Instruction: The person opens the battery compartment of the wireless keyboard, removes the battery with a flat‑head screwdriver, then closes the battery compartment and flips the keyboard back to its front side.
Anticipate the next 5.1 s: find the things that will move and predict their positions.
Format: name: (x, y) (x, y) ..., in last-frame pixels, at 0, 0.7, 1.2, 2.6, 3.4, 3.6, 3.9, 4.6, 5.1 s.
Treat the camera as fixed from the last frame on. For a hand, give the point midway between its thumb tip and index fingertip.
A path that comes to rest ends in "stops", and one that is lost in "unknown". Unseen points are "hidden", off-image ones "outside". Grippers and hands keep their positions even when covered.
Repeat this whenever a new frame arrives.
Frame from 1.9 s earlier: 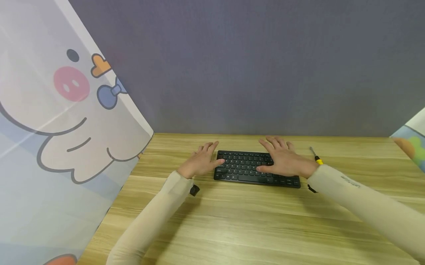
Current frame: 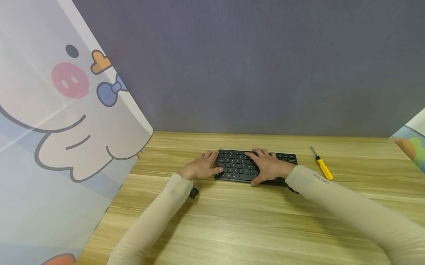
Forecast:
black wireless keyboard: (257, 167) (257, 167) (257, 168) (253, 163) (246, 156) (244, 154) (242, 151) (241, 144) (250, 144)
right hand: (248, 170) (244, 170) (244, 169) (244, 163) (240, 154) (239, 152) (238, 149) (242, 144) (253, 145)

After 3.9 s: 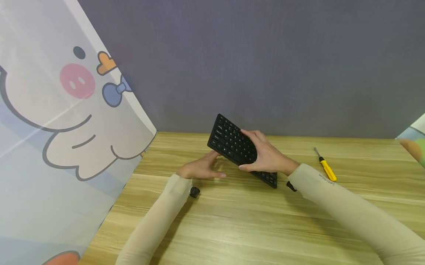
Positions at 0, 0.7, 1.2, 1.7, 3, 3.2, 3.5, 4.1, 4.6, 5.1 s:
black wireless keyboard: (244, 152) (244, 145) (253, 144) (261, 143) (274, 143) (275, 144) (275, 145) (269, 147) (265, 148) (261, 153)
left hand: (228, 162) (235, 163) (247, 164) (260, 167) (266, 164) (267, 164) (266, 164) (252, 164) (244, 164) (236, 164)
right hand: (241, 149) (245, 144) (256, 146) (263, 144) (285, 136) (288, 133) (290, 131) (290, 131) (290, 137) (291, 148)

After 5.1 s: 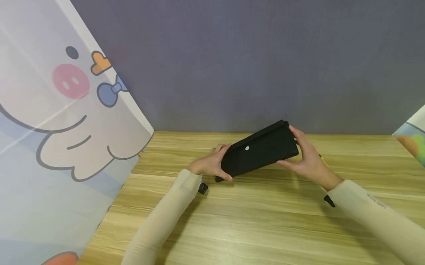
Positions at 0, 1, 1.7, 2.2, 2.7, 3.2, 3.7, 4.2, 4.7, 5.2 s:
black wireless keyboard: (258, 151) (256, 163) stops
right hand: (287, 146) (286, 164) (283, 153) (278, 153) stops

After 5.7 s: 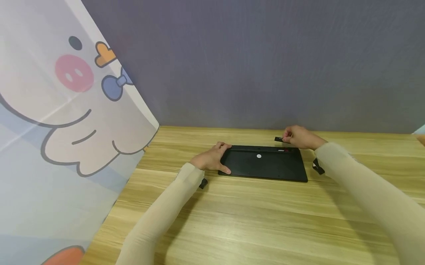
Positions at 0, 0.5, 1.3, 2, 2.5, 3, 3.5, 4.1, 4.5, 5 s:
yellow-handled screwdriver: hidden hidden hidden (336, 163) (336, 163) (336, 159) (333, 158) (326, 146) (324, 144) (325, 137)
right hand: (286, 141) (287, 140) (288, 139) (302, 141) (325, 150) (339, 162) (341, 163) (337, 152) (336, 148) (340, 136)

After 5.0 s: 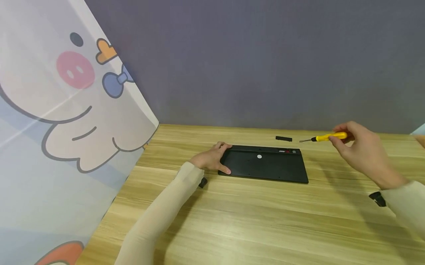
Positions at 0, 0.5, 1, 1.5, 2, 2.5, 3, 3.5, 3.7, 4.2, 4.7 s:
yellow-handled screwdriver: (323, 138) (313, 134) (301, 136) (298, 136) (299, 136) (306, 137) (313, 145) (312, 147) stops
right hand: (338, 137) (326, 126) (311, 129) (304, 130) (307, 129) (321, 129) (336, 142) (332, 144) (333, 147) (331, 148) (330, 149)

